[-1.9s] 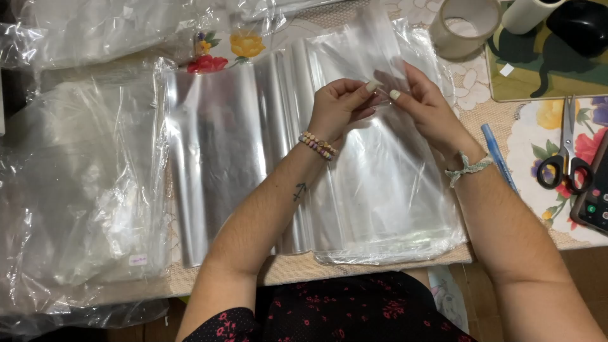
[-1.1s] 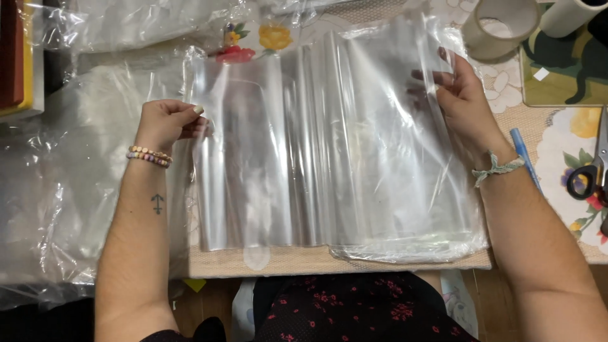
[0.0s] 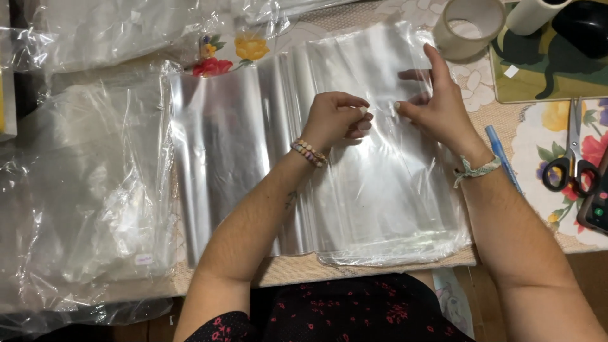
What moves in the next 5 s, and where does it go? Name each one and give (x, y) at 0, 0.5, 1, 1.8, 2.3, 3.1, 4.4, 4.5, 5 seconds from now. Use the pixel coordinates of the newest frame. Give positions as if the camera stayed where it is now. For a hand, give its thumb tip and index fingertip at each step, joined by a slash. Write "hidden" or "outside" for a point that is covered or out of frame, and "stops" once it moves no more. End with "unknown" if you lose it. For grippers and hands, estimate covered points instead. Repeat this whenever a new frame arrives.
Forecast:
left hand: (365, 111)/(369, 108) (364, 74)/(358, 98) (366, 91)/(367, 94) (181, 139)/(161, 142) (419, 97)/(383, 113) (176, 119)/(170, 133) (367, 114)/(368, 99) (372, 110)/(366, 103) (383, 115)/(381, 108)
right hand: (398, 106)/(426, 46) (399, 87)/(391, 88) (413, 79)/(392, 93) (414, 85)/(400, 91) (396, 111)/(388, 92) (406, 90)/(408, 64) (380, 115)/(393, 59) (379, 116)/(389, 62) (400, 96)/(399, 64)

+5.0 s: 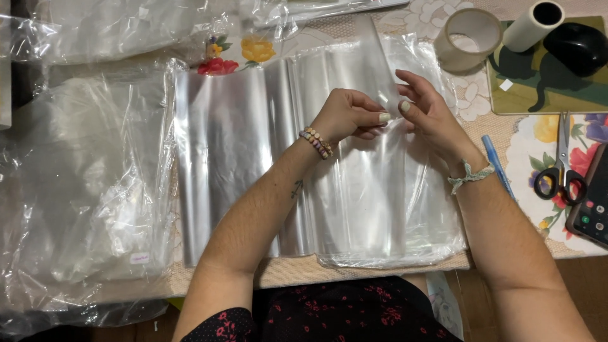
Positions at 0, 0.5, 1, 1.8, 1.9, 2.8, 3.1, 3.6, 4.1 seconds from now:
folded bundle of clear plastic sheets: (290, 157) (294, 156) (296, 157) (301, 156) stops
left hand: (386, 119)/(383, 113) (384, 110)/(382, 113) (375, 117)/(362, 106) (165, 149)/(146, 146) (195, 129)/(172, 113) (387, 111)/(388, 101) (386, 101)/(379, 101) (211, 137)/(208, 128) (322, 132)/(311, 122)
right hand: (404, 101)/(402, 72) (395, 111)/(394, 81) (406, 107)/(404, 76) (420, 90)/(410, 74) (420, 90)/(399, 70) (394, 120)/(406, 63) (418, 100)/(426, 51) (427, 73)/(410, 94) (426, 81)/(410, 81)

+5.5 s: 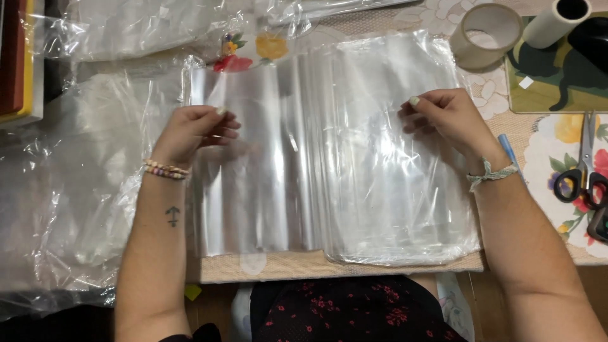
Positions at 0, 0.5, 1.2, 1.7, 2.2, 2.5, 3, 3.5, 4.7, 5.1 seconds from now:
left hand: (225, 111)/(231, 119) (306, 112)/(299, 121) (383, 98)/(383, 85) (261, 88)/(266, 89) (230, 115)/(234, 94) (393, 98)/(396, 89) (410, 82)/(409, 98) (232, 117)/(230, 125) (388, 91)/(390, 81) (355, 92)/(350, 89)
right hand: (410, 103)/(402, 106) (440, 100)/(413, 88) (417, 107)/(409, 93) (412, 110)/(407, 93) (412, 109)/(417, 83) (428, 83)/(419, 86) (446, 68)/(418, 92) (428, 91)/(425, 95) (429, 88)/(411, 83) (426, 95)/(431, 68)

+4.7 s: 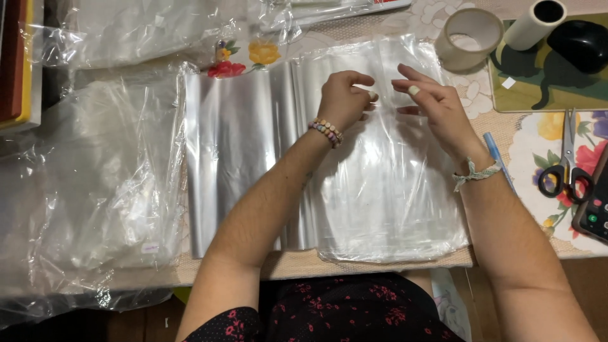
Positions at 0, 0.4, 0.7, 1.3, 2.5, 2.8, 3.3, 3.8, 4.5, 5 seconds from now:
folded bundle of clear plastic sheets: (296, 155) (292, 155) (279, 156) (249, 160) stops
thin clear plastic sheet: hidden hidden hidden (372, 151) (385, 156) (388, 154) (376, 152) (326, 150) (315, 150) (309, 147)
left hand: (372, 93)/(374, 83) (340, 95)/(336, 92) (234, 104)/(229, 98) (236, 112)/(225, 103) (363, 171)/(364, 119) (374, 172)/(373, 121) (360, 117)/(359, 107) (313, 127)/(322, 118) (237, 100)/(242, 102) (206, 108)/(191, 97)
right hand: (409, 89)/(393, 84) (407, 96)/(412, 70) (416, 85)/(441, 64) (350, 116)/(353, 125) (383, 110)/(399, 64) (398, 104)/(407, 57) (387, 116)/(404, 76) (342, 134)/(356, 101) (389, 116)/(401, 100) (422, 121)/(426, 108)

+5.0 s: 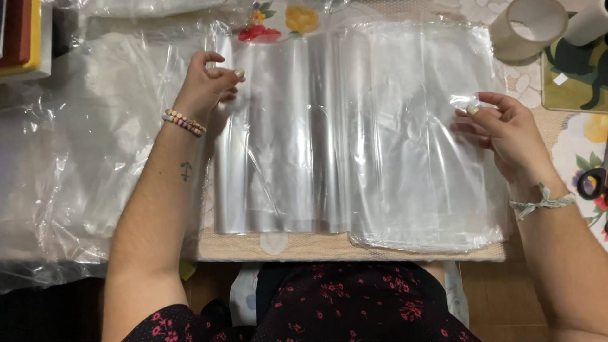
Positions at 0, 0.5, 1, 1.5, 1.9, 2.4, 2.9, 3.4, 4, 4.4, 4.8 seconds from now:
thin clear plastic sheet: (351, 128) (347, 132) (349, 135) (320, 133) (282, 131) (274, 132) (270, 134) stops
left hand: (242, 75)/(223, 61) (231, 130)/(233, 107) (243, 180)/(235, 149) (226, 198)/(224, 172) (229, 196)/(233, 188) (227, 188)/(230, 188) (199, 191)/(194, 183) (309, 108)/(300, 90) (278, 103)/(260, 82) (361, 193)/(361, 119) (358, 208)/(348, 122)
right hand: (471, 112)/(476, 98) (465, 129)/(466, 116) (463, 138)/(462, 117) (404, 83)/(406, 64) (233, 129)/(222, 95) (227, 159)/(206, 137) (314, 170)/(295, 162) (309, 176)/(289, 162) (305, 171)/(283, 160) (457, 96)/(461, 65) (432, 105)/(455, 64)

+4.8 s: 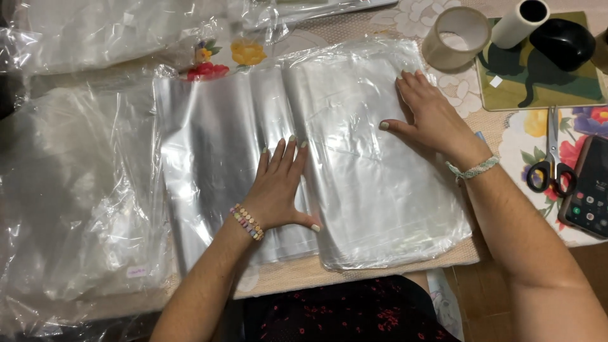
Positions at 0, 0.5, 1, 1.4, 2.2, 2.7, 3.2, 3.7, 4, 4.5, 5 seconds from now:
thin clear plastic sheet: (375, 157) (380, 151) (359, 156) (343, 149) (320, 160) (249, 163) (246, 174) (244, 171) (245, 168) (245, 167) (244, 177)
left hand: (324, 232)/(304, 148) (333, 229)/(327, 150) (320, 135)/(320, 124) (305, 117)/(315, 116) (191, 134)/(184, 133) (132, 108)/(202, 122) (181, 133)/(169, 123) (211, 218)/(162, 175) (205, 249)/(183, 211) (184, 247)/(183, 247) (306, 178)/(306, 165)
right hand: (380, 123)/(397, 79) (398, 113)/(424, 64) (347, 145)/(363, 93) (362, 128)/(377, 92) (431, 121)/(427, 135) (192, 181)/(210, 184) (212, 195)/(207, 187) (393, 110)/(409, 59) (401, 110)/(415, 60) (429, 88)/(442, 62) (408, 100)/(431, 54)

